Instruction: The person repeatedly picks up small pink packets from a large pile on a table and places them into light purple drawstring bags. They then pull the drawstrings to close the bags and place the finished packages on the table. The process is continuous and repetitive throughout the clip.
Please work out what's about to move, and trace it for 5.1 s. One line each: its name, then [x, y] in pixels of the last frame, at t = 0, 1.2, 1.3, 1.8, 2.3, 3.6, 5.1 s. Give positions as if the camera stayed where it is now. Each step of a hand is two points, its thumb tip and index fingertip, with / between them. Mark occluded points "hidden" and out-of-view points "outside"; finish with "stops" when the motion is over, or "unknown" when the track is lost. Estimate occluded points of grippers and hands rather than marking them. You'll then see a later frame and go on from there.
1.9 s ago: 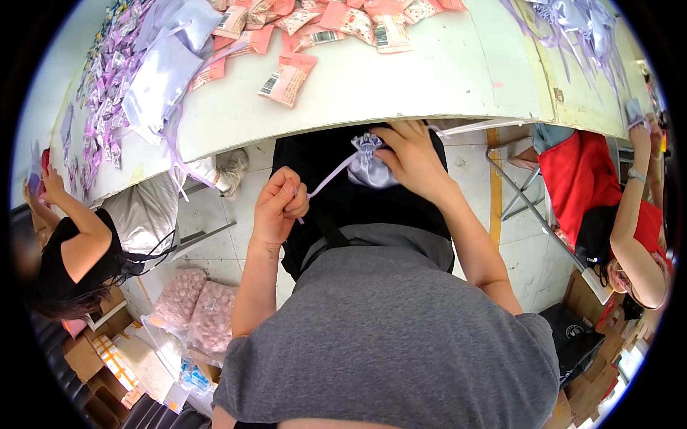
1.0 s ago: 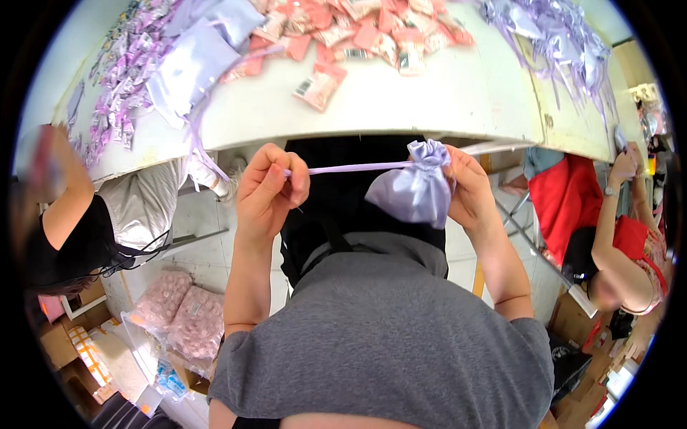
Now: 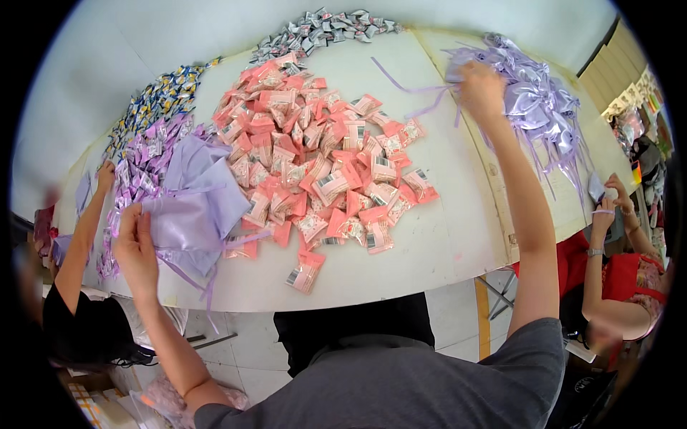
light purple satin drawstring bag: [185, 222] [200, 222] [191, 245] [363, 333] [351, 334] [372, 352] hidden
light purple satin drawstring bag: hidden hidden hidden hidden hidden [190, 262] [211, 204]
handful of pink and silver packets: hidden hidden hidden [379, 202] [371, 338] hidden hidden
left hand: [142, 217]/[139, 211] [194, 300]/[181, 283] [202, 333]/[189, 313] [353, 360]/[363, 355] [367, 356]/[372, 349] [358, 408]/[355, 401] [193, 248]/[185, 247]
right hand: [455, 95]/[455, 80] [369, 53]/[358, 42] [361, 58]/[348, 49] [346, 198]/[339, 191] [373, 338]/[367, 327] [402, 370]/[400, 372] [332, 57]/[325, 47]

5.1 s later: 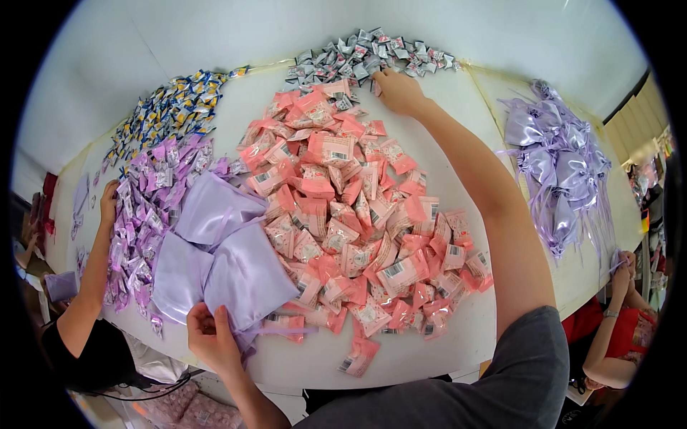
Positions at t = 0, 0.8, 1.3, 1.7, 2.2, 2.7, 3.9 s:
light purple satin drawstring bag: [247, 279] hidden [339, 418] [408, 401] [394, 398] [397, 404] outside
handful of pink and silver packets: [378, 86] [416, 143] [402, 90] [489, 364] [399, 388] [394, 386] hidden
left hand: [215, 307]/[205, 305] outside [321, 412]/[322, 404] [379, 391]/[385, 388] [395, 404]/[402, 410] [396, 412]/[404, 419] outside
right hand: [384, 88]/[376, 74] [420, 140]/[410, 135] [401, 88]/[399, 84] [482, 368]/[475, 341] [402, 396]/[397, 381] [423, 381]/[415, 374] [428, 420]/[427, 415]

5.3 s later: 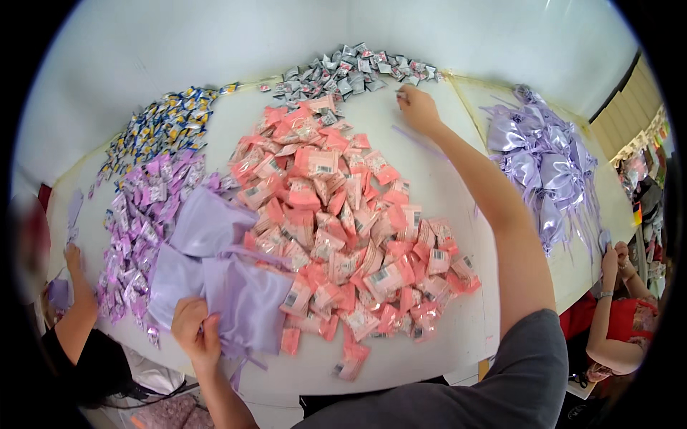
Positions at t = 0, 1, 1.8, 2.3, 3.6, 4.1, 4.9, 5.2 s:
light purple satin drawstring bag: [247, 302] [390, 398] [371, 392] [385, 380] [534, 202] stops
light purple satin drawstring bag: hidden [235, 317] [235, 317] [235, 317] [233, 295] [235, 323] [197, 389] outside
handful of pink and silver packets: [403, 97] [415, 399] [372, 403] hidden hidden hidden hidden hidden
handful of pink and silver packets: hidden hidden hidden hidden hidden hidden [415, 125] [399, 134]
left hand: [218, 316]/[208, 314] [398, 423]/[402, 417] [382, 421]/[378, 413] [323, 413]/[320, 424] [218, 327]/[212, 329] [227, 328]/[228, 340] [140, 358]/[145, 345] outside
right hand: [395, 101]/[396, 94] [400, 394]/[404, 395] [383, 385]/[375, 366] [458, 365]/[459, 370] [370, 89]/[370, 68] [374, 94]/[370, 74] [418, 132]/[410, 127] [402, 124]/[392, 123]

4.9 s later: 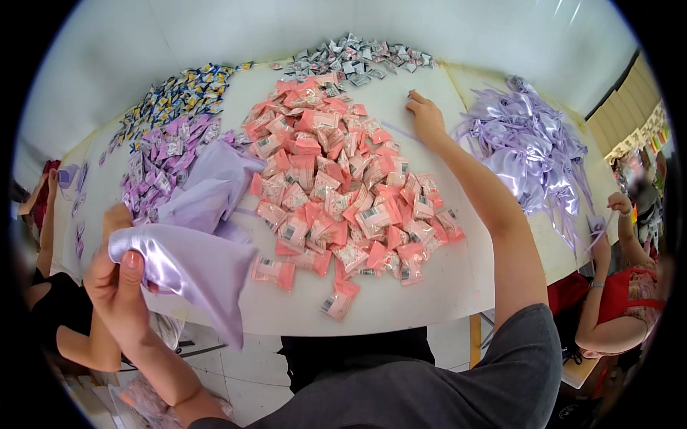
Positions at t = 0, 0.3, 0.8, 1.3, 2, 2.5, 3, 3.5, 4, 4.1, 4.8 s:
light purple satin drawstring bag: [193, 273] [292, 374] [368, 357] [384, 340] [358, 361] [352, 355] [348, 357] [348, 353] [333, 358] [330, 359] [335, 352]
handful of pink and silver packets: [411, 104] [396, 110] [380, 120] [408, 353] [363, 366] [352, 360] [350, 355] [349, 352] [328, 357] [325, 358] [336, 353]
left hand: [143, 257]/[150, 251] [265, 384]/[277, 383] [355, 383]/[367, 373] [383, 371]/[377, 366] [353, 380]/[359, 374] [338, 375]/[343, 371] [333, 374]/[338, 371] [330, 371]/[346, 361] [323, 373]/[329, 364] [320, 375]/[326, 364] [320, 369]/[317, 361]
right hand: [413, 110]/[406, 105] [399, 101]/[390, 100] [371, 122]/[381, 116] [396, 359]/[388, 353] [379, 376]/[366, 355] [371, 362]/[365, 350] [369, 357]/[364, 346] [373, 354]/[365, 343] [356, 364]/[348, 349] [352, 366]/[346, 351] [355, 359]/[351, 336]

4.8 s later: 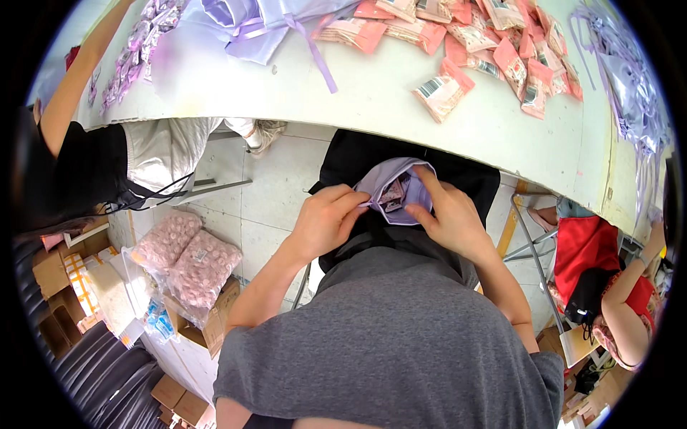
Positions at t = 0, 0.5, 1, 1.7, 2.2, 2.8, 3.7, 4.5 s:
light purple satin drawstring bag: [395, 190] hidden hidden [390, 188] [398, 190] [608, 229] hidden hidden
light purple satin drawstring bag: [301, 9] [301, 9] [301, 9] [301, 9] [301, 9] [301, 9] outside [497, 12]
handful of pink and silver packets: [393, 193] hidden hidden [402, 182] hidden hidden hidden hidden
left hand: [365, 211]/[365, 200] [383, 197]/[384, 194] [379, 189]/[382, 180] [351, 194]/[352, 199] [338, 194]/[342, 201] [272, 29]/[263, 23] [271, 58]/[264, 55] [483, 118]/[553, 120]
right hand: [416, 208]/[417, 175] [411, 176]/[400, 165] [336, 107]/[333, 98] [441, 185]/[448, 146] [457, 194]/[461, 198] [635, 208]/[619, 205] outside unknown

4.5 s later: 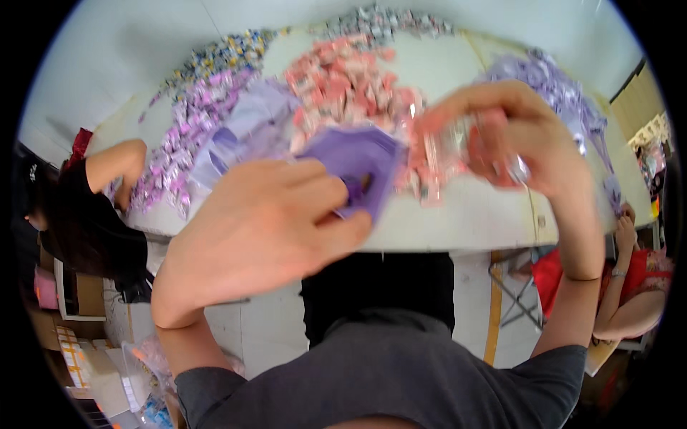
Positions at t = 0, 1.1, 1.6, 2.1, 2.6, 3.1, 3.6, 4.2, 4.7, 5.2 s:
light purple satin drawstring bag: [354, 166] [389, 278] [386, 283] [405, 334] [552, 101] hidden hidden hidden hidden hidden
light purple satin drawstring bag: hidden [243, 139] [243, 139] [243, 139] [246, 124] [238, 140] [241, 142] [225, 115] [411, 290] [397, 296]
handful of pink and silver packets: hidden hidden hidden hidden hidden hidden [395, 50] [434, 54] [445, 302] [406, 296]
left hand: [328, 228]/[351, 219] [375, 305]/[375, 292] [342, 284]/[332, 290] [403, 323]/[400, 330] [245, 144]/[226, 139] [235, 165]/[229, 159] [233, 169]/[227, 165] [197, 126]/[214, 105] [386, 320]/[388, 317] [386, 330]/[390, 326]
right hand: [477, 146]/[432, 134] [403, 282]/[400, 272] [416, 291]/[423, 287] [412, 311]/[411, 309] [582, 92]/[583, 86] [391, 51]/[391, 36] [399, 56]/[387, 45] [433, 40]/[429, 45] [422, 298]/[420, 302] [428, 307]/[419, 291]

